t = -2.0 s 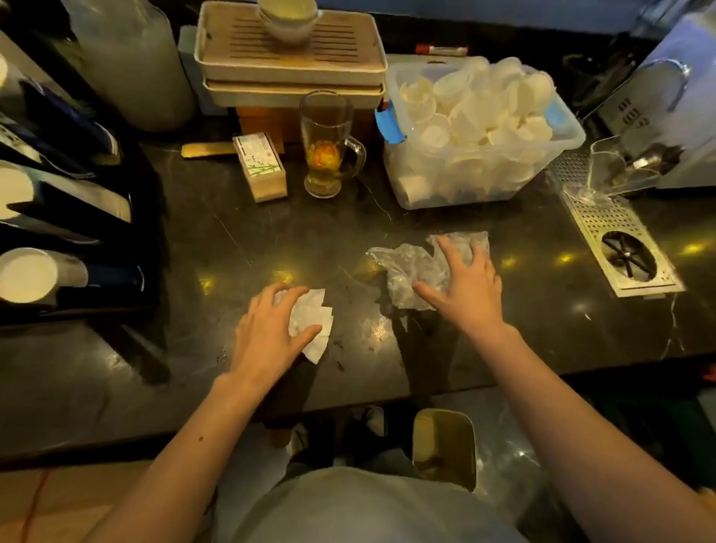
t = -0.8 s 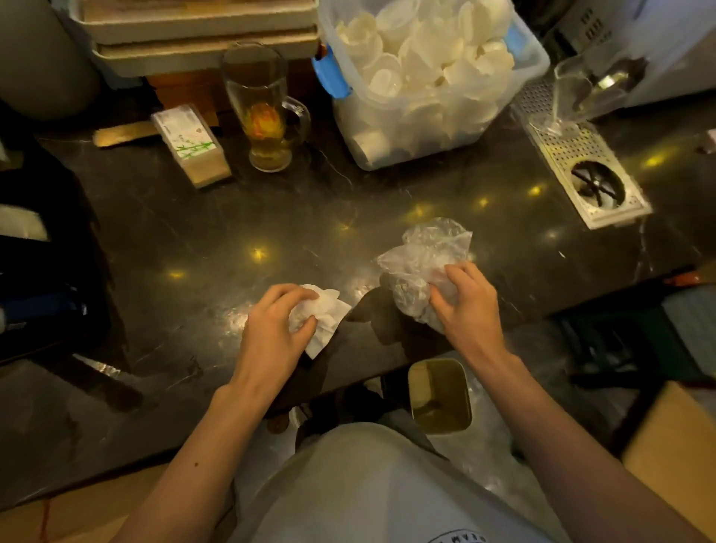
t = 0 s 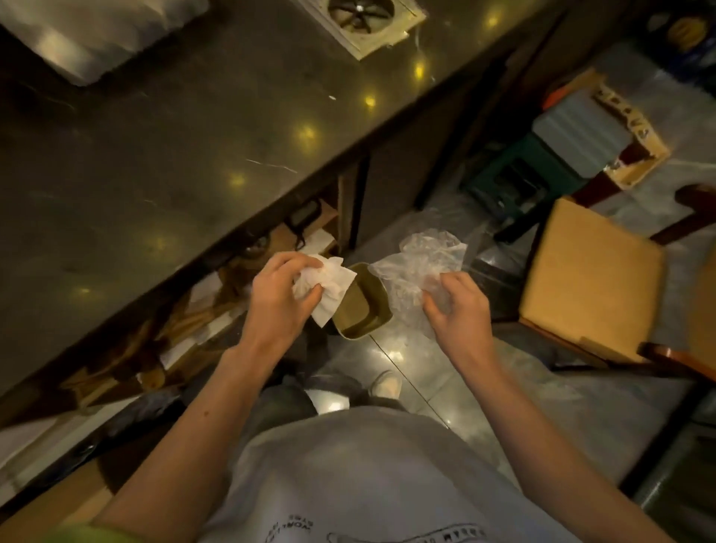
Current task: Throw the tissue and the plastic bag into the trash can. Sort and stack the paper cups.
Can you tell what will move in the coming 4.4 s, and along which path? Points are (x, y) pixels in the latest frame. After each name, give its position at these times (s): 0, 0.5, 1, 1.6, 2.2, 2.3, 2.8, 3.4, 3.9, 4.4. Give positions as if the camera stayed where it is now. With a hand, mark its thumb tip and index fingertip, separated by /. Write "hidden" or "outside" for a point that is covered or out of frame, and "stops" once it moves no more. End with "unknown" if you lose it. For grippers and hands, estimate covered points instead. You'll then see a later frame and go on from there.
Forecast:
white tissue: (328, 286) (358, 286) (345, 297) (348, 299) (349, 291) (347, 290) hidden hidden hidden hidden
clear plastic bag: (416, 272) (425, 290) (382, 300) (369, 303) (366, 300) (364, 301) (360, 305) (360, 305) (360, 305) hidden
left hand: (323, 290)/(320, 268) (353, 285)/(347, 270) (342, 296)/(334, 293) (344, 297)/(338, 293) (349, 295)/(337, 288) (348, 297)/(338, 290) (362, 293)/(357, 288) (409, 249)/(406, 236) (680, 232)/(677, 202) outside
right hand: (425, 293)/(429, 286) (430, 302)/(435, 291) (385, 302)/(392, 294) (373, 307)/(376, 299) (369, 306)/(377, 295) (368, 306)/(376, 296) (379, 297)/(383, 288) (454, 251)/(463, 232) outside outside

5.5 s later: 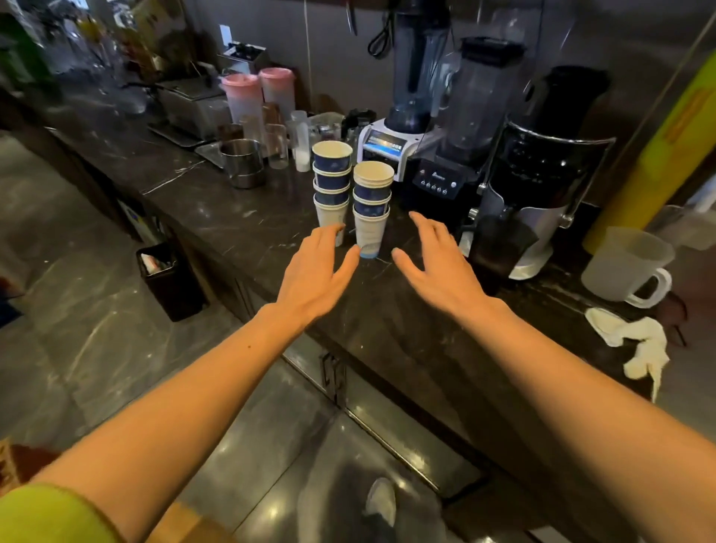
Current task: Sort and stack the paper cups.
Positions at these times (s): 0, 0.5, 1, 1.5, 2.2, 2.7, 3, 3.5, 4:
white paper cup with ink drawing: (374, 172) (374, 172) (374, 172) (371, 168) (412, 121) (416, 227) (396, 214) stops
white paper cup with ink drawing: hidden hidden hidden hidden (374, 176) (374, 176) (374, 176) (371, 174) (376, 140)
left hand: (357, 245)/(343, 224) (375, 193)/(359, 177) (378, 203)/(360, 175) (380, 202)/(365, 179) stops
right hand: (396, 245)/(415, 208) (390, 181)/(410, 158) (369, 180)/(396, 162) (364, 182)/(390, 163) (440, 142)/(472, 128) (421, 256)/(460, 247) (419, 240)/(460, 218) (361, 186)/(388, 160) (383, 143)/(413, 123)

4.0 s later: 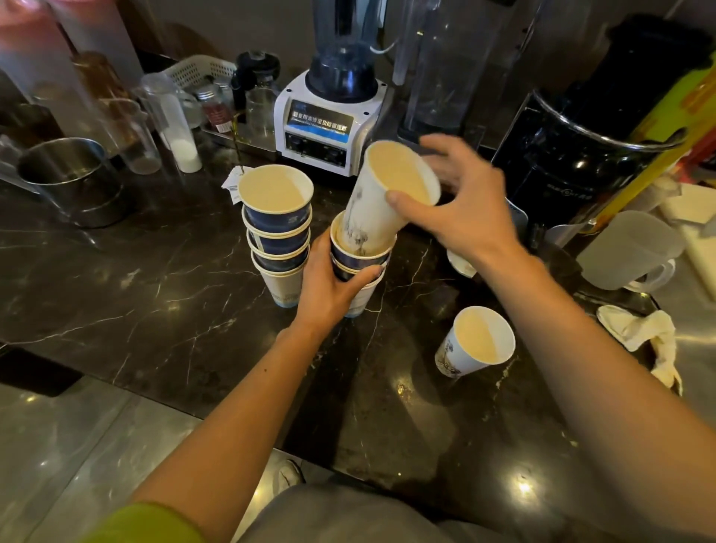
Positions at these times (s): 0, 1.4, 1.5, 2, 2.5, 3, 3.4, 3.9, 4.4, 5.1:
white paper cup with ink drawing: (384, 199) (485, 334) (485, 334) (485, 334) (485, 334) (485, 334) (485, 334) (485, 334) (485, 334) hidden
blue paper cup: (359, 257) (359, 240) (377, 222) (433, 269) (411, 287) (420, 285) (419, 304) stops
white paper cup with blue base: hidden hidden hidden (356, 248) (356, 248) (356, 248) (356, 248) (357, 231) (519, 205) (486, 320)
white paper cup with blue base: (361, 298) (361, 298) (361, 298) (361, 298) (361, 298) (361, 298) (361, 298) (361, 298) (361, 298) (355, 315)
left hand: (376, 267)/(340, 226) (372, 277)/(337, 231) (369, 279)/(338, 234) (368, 277)/(333, 235) (368, 277)/(334, 235) (366, 277)/(332, 235) (369, 278)/(335, 236) (368, 276)/(337, 238) (367, 280)/(336, 238) (370, 307)/(332, 257)
right hand: (393, 197)/(426, 142) (353, 259)/(381, 198) (368, 232)/(400, 178) (429, 284)/(456, 233) (394, 292)/(432, 243) (411, 289)/(447, 246) (365, 271)/(376, 224) (368, 245)/(370, 247) (574, 221)/(573, 220) (473, 351)/(472, 345)

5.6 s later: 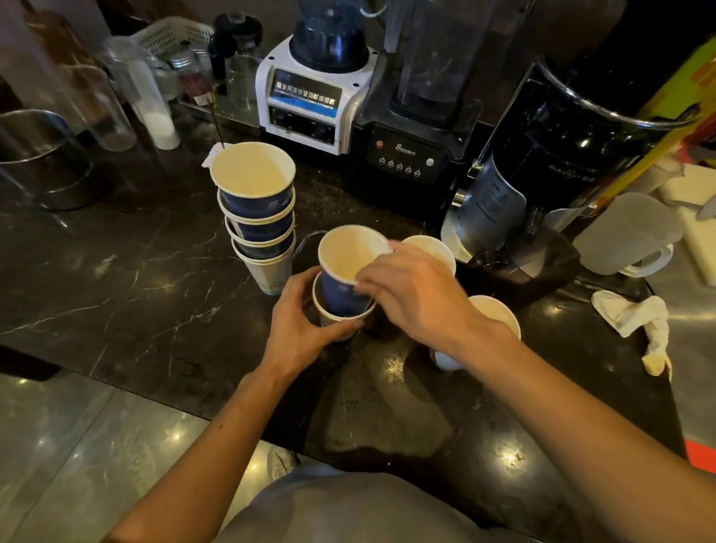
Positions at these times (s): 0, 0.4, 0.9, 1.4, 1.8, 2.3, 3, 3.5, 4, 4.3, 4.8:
blue paper cup: (349, 269) (457, 179) (419, 255) (440, 260) stops
white paper cup with blue base: (339, 322) (344, 297) (344, 298) (354, 281) (470, 259) (537, 289) (490, 327) (497, 325) stops
blue paper cup: (254, 179) (254, 179) (254, 179) (254, 179) (254, 179) (254, 179) (250, 179) (301, 210) (348, 236) (397, 187) (462, 219)
blue paper cup: (261, 230) (261, 230) (261, 230) (261, 230) (261, 230) (261, 230) (264, 227) (305, 257) (346, 276) stops
blue paper cup: (264, 251) (264, 251) (264, 251) (264, 251) (264, 251) hidden hidden (306, 278) (326, 301) stops
white paper cups with blue base, nested pair: (270, 274) (270, 274) (270, 274) (270, 274) (270, 274) (270, 274) (275, 270) (310, 302) (336, 322) stops
left hand: (359, 323)/(326, 268) (360, 322)/(326, 269) (359, 325)/(324, 271) (364, 305)/(329, 240) (423, 277)/(398, 194) (318, 229)/(261, 142) (291, 236)/(241, 171) (321, 274)/(287, 203) (359, 295)/(313, 214) (356, 297)/(325, 228) (353, 296)/(319, 231)
right hand: (370, 277)/(367, 279) (514, 174)/(509, 174) (422, 280)/(420, 275) (369, 318)/(377, 237) (459, 294)/(503, 215) (514, 315)/(571, 249) (470, 363)/(506, 294) (380, 274)/(394, 217) (351, 266)/(349, 267) (445, 190)/(438, 191) (494, 223)/(488, 225)

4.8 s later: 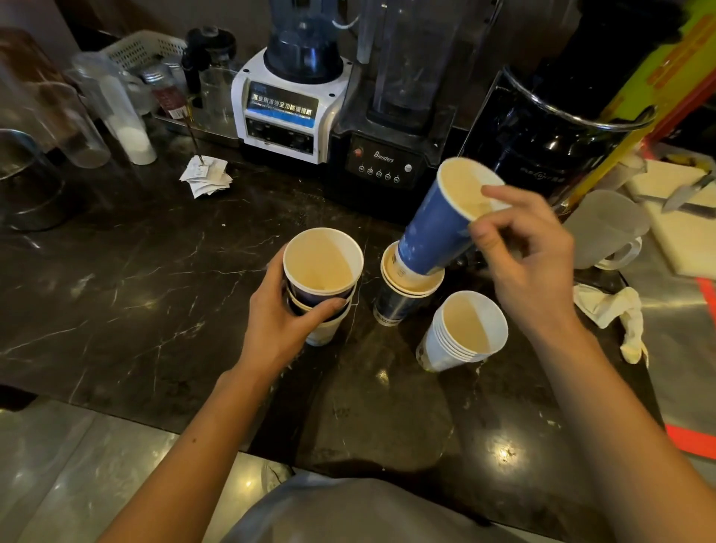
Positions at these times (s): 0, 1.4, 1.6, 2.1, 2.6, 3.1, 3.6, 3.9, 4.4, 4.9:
blue paper cup: (441, 224) (414, 271) (414, 271) (414, 271) (414, 271) (414, 271) hidden hidden hidden hidden
white paper cup with blue base: (323, 262) (518, 215) (529, 269) (465, 326) stops
blue paper cup: (319, 296) (319, 296) (319, 296) (319, 296) (345, 248) (431, 248) (414, 264) stops
white paper cup with ink drawing: hidden hidden hidden hidden hidden (321, 280) (321, 280) (323, 275) (340, 245) (508, 225)
left hand: (339, 304)/(301, 241) (337, 305)/(302, 244) (337, 304)/(301, 245) (337, 310)/(303, 246) (340, 318)/(299, 252) (340, 317)/(298, 252) (338, 322)/(307, 266) (336, 320)/(307, 265) (342, 308)/(317, 262) (344, 299)/(314, 258)
right hand: (471, 227)/(466, 228) (600, 216)/(584, 219) (587, 277)/(569, 277) (438, 305)/(436, 276) (399, 220)/(394, 213) (448, 260)/(444, 253) (342, 308)/(334, 294) (332, 303)/(329, 310) (367, 231)/(360, 236) (570, 216)/(555, 217)

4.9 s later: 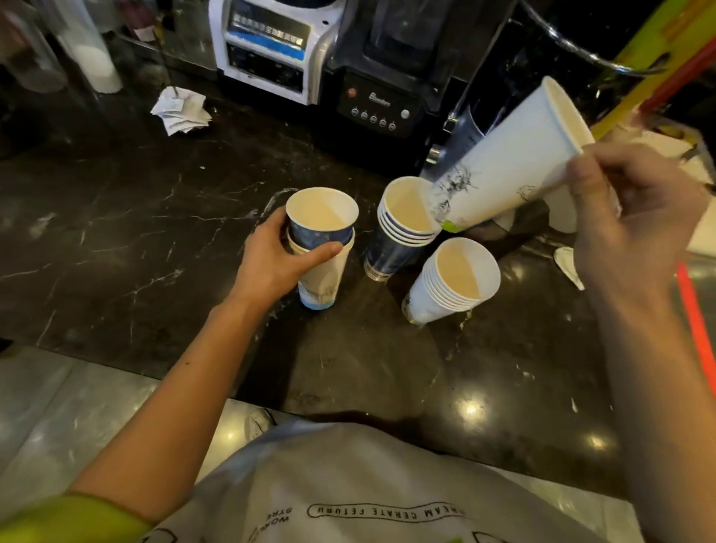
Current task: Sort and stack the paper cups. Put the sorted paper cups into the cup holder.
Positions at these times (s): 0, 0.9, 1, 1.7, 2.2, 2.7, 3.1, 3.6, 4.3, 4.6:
white paper cup with ink drawing: (420, 307) (420, 307) (420, 307) (420, 307) (420, 307) (420, 307) (420, 307) (421, 308) (455, 326) (535, 391)
blue paper cup: (387, 259) (387, 259) (387, 259) (387, 259) (387, 259) (387, 259) (387, 259) (387, 266) (404, 290) (485, 344)
white paper cup with ink drawing: (515, 160) (479, 269) (479, 269) (479, 269) (479, 269) (479, 269) (479, 269) hidden hidden hidden
blue paper cup: (321, 221) (326, 225) (326, 224) (434, 178) (419, 202) (419, 202) (419, 202) (419, 204) (446, 227) (557, 292)
white paper cups with blue base, nested pair: (320, 275) (320, 275) (320, 275) (317, 261) (342, 168) (517, 168) (507, 250) (466, 267) (529, 298) (652, 388)
left hand: (333, 246)/(301, 202) (343, 271)/(314, 214) (338, 272)/(308, 214) (326, 264)/(295, 214) (353, 169)/(308, 98) (429, 211)/(395, 117) (411, 254)/(384, 160) (410, 257)/(396, 193) (431, 282)/(420, 215) (530, 351)/(524, 273)
right hand: (581, 151)/(564, 153) (338, 250)/(335, 238) (333, 245)/(332, 244) (444, 194)/(436, 185) (394, 218)/(429, 124) (495, 204)/(557, 133) (476, 287)/(544, 215) (439, 308)/(476, 257) (467, 322)/(521, 289) (566, 400)/(642, 386)

